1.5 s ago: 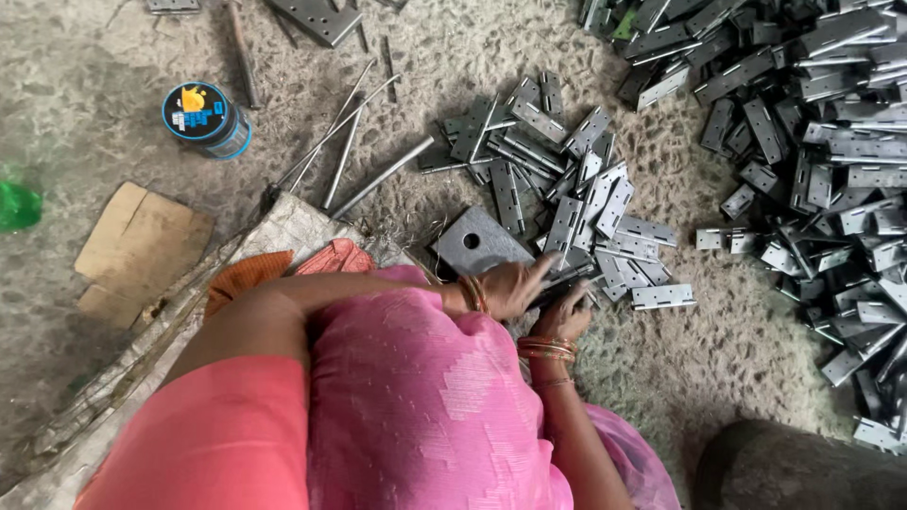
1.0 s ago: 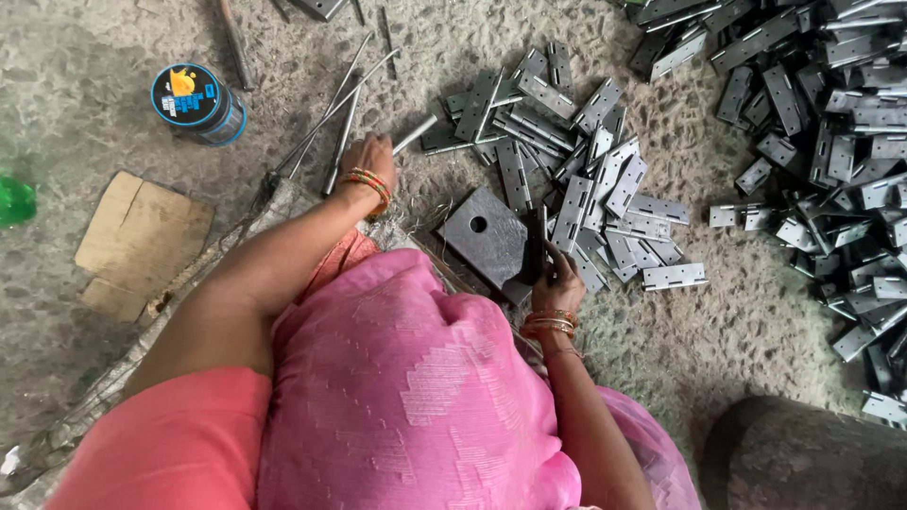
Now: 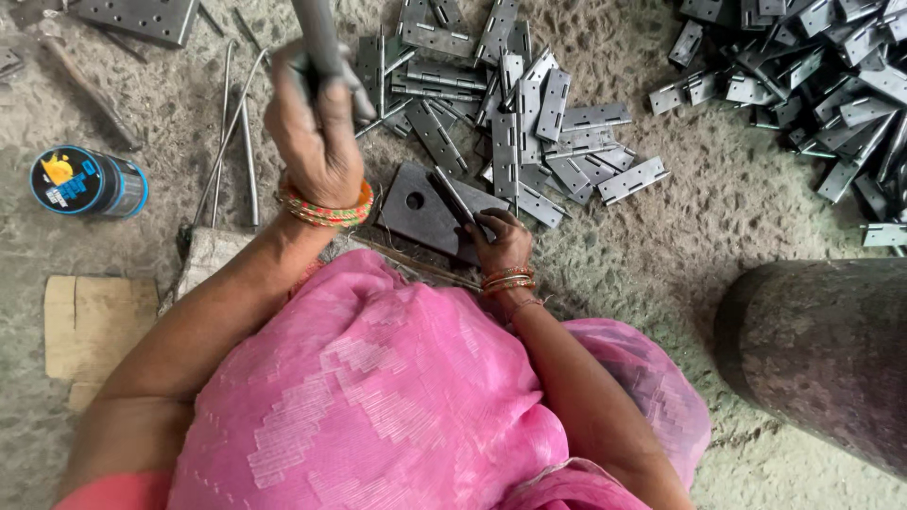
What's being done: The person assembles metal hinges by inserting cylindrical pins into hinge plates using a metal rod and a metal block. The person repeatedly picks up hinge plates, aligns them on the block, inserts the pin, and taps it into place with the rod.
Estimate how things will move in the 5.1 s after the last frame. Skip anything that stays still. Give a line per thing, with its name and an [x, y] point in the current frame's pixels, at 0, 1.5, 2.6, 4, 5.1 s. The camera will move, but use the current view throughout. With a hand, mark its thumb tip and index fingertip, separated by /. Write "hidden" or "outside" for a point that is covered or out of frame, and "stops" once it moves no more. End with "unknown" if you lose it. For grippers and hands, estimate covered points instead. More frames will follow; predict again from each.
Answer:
plain thick metal rod: [320, 42] [317, 177] [282, 191] stops
steel hinge: [359, 119] [359, 119] [404, 103] [472, 222] [521, 202]
left hand: [344, 101]/[349, 92] [305, 193]/[287, 193] [413, 128]/[398, 116] [460, 227]/[469, 232] [510, 190]/[525, 175]
right hand: [470, 225]/[477, 215] [464, 239]/[491, 205] [709, 193]/[721, 172] [487, 224]/[482, 214] [507, 218]/[508, 200]

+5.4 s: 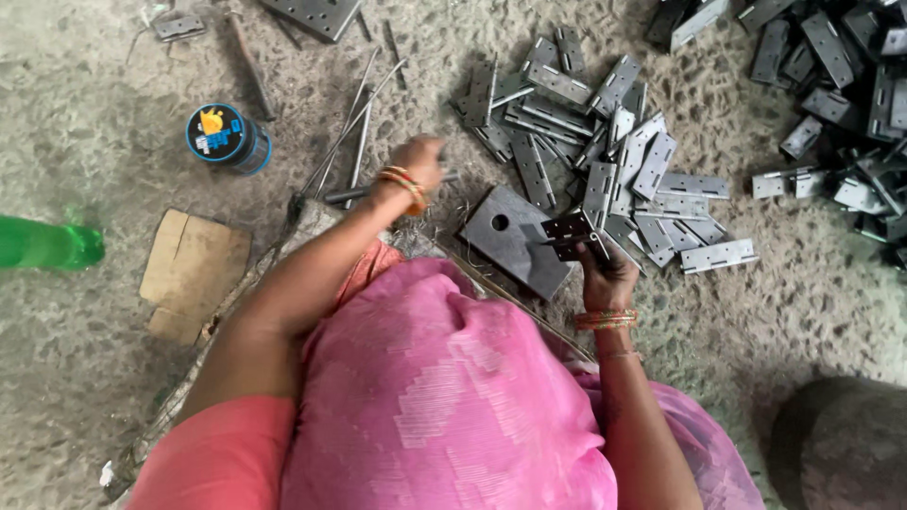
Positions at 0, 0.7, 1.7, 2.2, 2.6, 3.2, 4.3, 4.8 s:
plain thick metal rod: [377, 190] [425, 177] [718, 191] [593, 228] [435, 179] [433, 192] stops
steel hinge: [578, 237] [560, 234] [549, 229] [548, 233] [806, 234] hidden hidden hidden
steel hinge: [533, 170] [533, 170] [533, 170] [533, 170] [533, 170] [513, 166] [477, 201] [545, 253]
left hand: [448, 166]/[446, 153] [398, 179]/[386, 171] [535, 191]/[532, 180] [498, 226]/[496, 219] [388, 178]/[386, 174] [492, 176]/[510, 175] [453, 221]/[454, 208] [528, 272]/[513, 252]
right hand: [579, 246]/[583, 236] [554, 240]/[561, 223] [548, 237]/[552, 217] [544, 239]/[548, 223] [846, 265]/[829, 251] outside [548, 254]/[543, 241] [554, 242]/[547, 246]

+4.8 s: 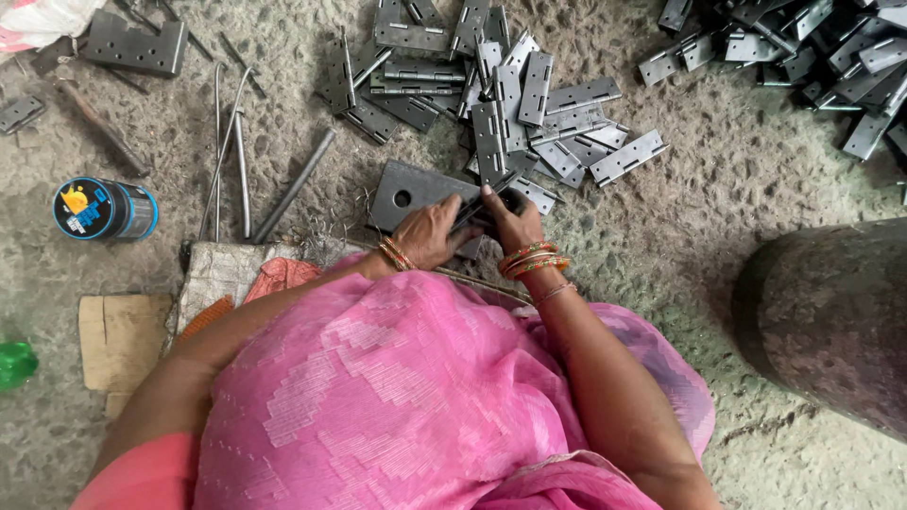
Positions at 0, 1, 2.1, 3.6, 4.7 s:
steel hinge: [482, 203] [480, 207] [553, 206] [534, 200] [505, 217]
left hand: [474, 227]/[455, 213] [459, 217]/[450, 217] [488, 123]/[519, 101] [375, 169]/[391, 157] [374, 199]/[380, 188]
right hand: [487, 188]/[486, 195] [487, 202]/[484, 201] [566, 190]/[567, 190] [528, 191]/[540, 188] [499, 210]/[503, 203]

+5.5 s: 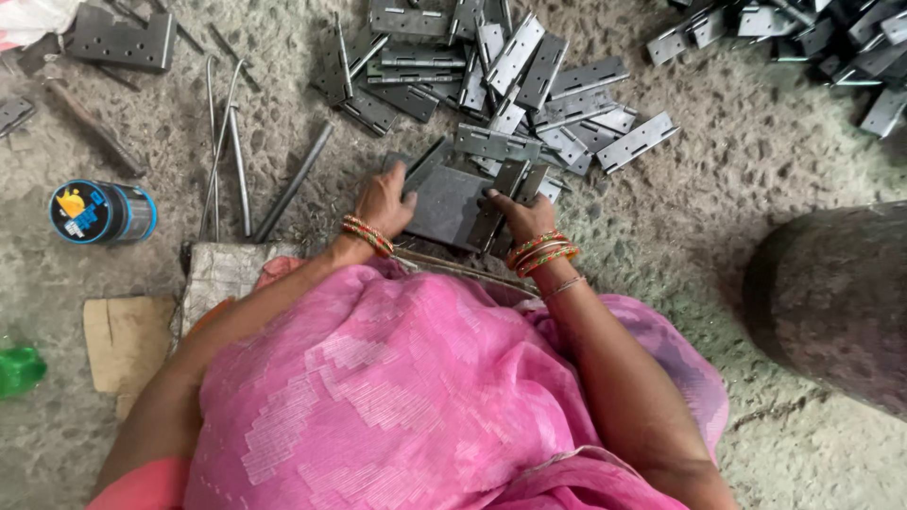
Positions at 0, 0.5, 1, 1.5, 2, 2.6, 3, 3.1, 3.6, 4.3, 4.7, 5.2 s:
plain thick metal rod: [293, 181] [293, 181] [293, 181] [293, 181] [293, 181] [293, 181] [293, 181] [293, 181] [293, 181] [293, 181] [293, 181] [320, 155]
steel hinge: [507, 205] [525, 189] [517, 185] [507, 194] [518, 190] [567, 175] [571, 173] [572, 172] [561, 174] [552, 185] [525, 190] [561, 176]
steel hinge: [421, 167] [503, 168] [490, 172] [474, 181] [457, 169] [400, 162] [343, 21] [312, 40] [376, 151] [398, 168] [429, 151] [553, 168]
left hand: [415, 194]/[402, 179] [476, 197]/[473, 182] [463, 191]/[463, 179] [452, 191]/[447, 188] [436, 184]/[438, 181] [393, 175]/[387, 187] [336, 51]/[343, 56] [339, 79]/[345, 69] [375, 163]/[374, 171] [382, 185]/[379, 196] [396, 166]/[399, 161] [353, 152]/[346, 145]
right hand: [492, 192]/[497, 193] [494, 170]/[504, 169] [485, 175]/[494, 170] [490, 190]/[492, 180] [514, 177]/[522, 185] [565, 157]/[570, 153] [571, 155]/[577, 155] [571, 150]/[576, 153] [565, 162]/[575, 157] [575, 157]/[565, 157] [575, 147]/[543, 153] [552, 166]/[566, 153]

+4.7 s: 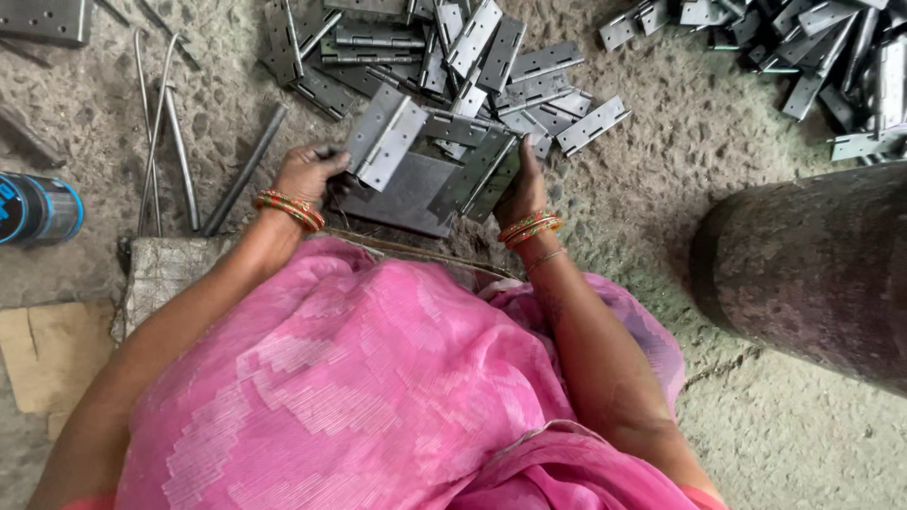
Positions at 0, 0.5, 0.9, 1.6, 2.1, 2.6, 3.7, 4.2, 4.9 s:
plain thick metal rod: [244, 170] [268, 141] [269, 163] [253, 158] stops
metal rod with flared head: [181, 159] [181, 159] [181, 159] [177, 148] outside [435, 158] [287, 162] [305, 155] [314, 147]
steel hinge: [482, 176] [515, 161] [471, 169] [479, 160] [454, 166] [450, 169] [485, 138] hidden hidden
steel hinge: [383, 137] [508, 153] [466, 166] [475, 156] [451, 161] [448, 166] [479, 135] hidden hidden
left hand: [349, 153]/[352, 147] [300, 139]/[292, 131] [278, 190]/[254, 172] [232, 180]/[206, 167] [121, 56]/[124, 73] [396, 188]/[402, 162] [333, 152]/[338, 138] [349, 154]/[339, 115] [358, 144]/[343, 118]
right hand: [528, 133]/[498, 138] [507, 151]/[519, 139] [450, 175]/[459, 149] [459, 165]/[465, 147] [435, 172]/[446, 147] [430, 174]/[441, 153] [479, 142]/[491, 129] [568, 92]/[575, 81] outside

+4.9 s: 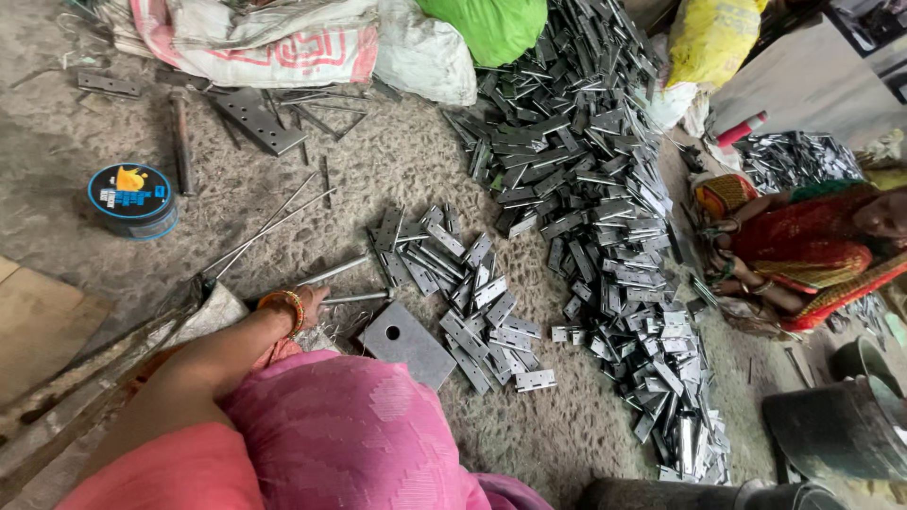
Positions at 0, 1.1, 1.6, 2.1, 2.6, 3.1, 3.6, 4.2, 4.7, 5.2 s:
steel hinge: [494, 318] [494, 318] [494, 318] [460, 298] [423, 277] [374, 317] [423, 377] [432, 371] [422, 367] [468, 389]
left hand: [332, 310]/[332, 287] [291, 308]/[291, 298] [438, 303]/[440, 291] [447, 317]/[459, 301] [389, 272]/[382, 266] [319, 337]/[324, 314] [376, 391]/[356, 376] [370, 368]/[368, 355] [364, 352]/[365, 369] [450, 302]/[453, 288]
right hand: [768, 489]/[776, 487] [498, 406]/[502, 396] [461, 405]/[465, 395] [438, 402]/[442, 389] [419, 381]/[424, 369] [373, 391]/[377, 380] [401, 372]/[394, 376] [395, 374]/[400, 370] [399, 377]/[399, 370] [428, 388]/[429, 394]

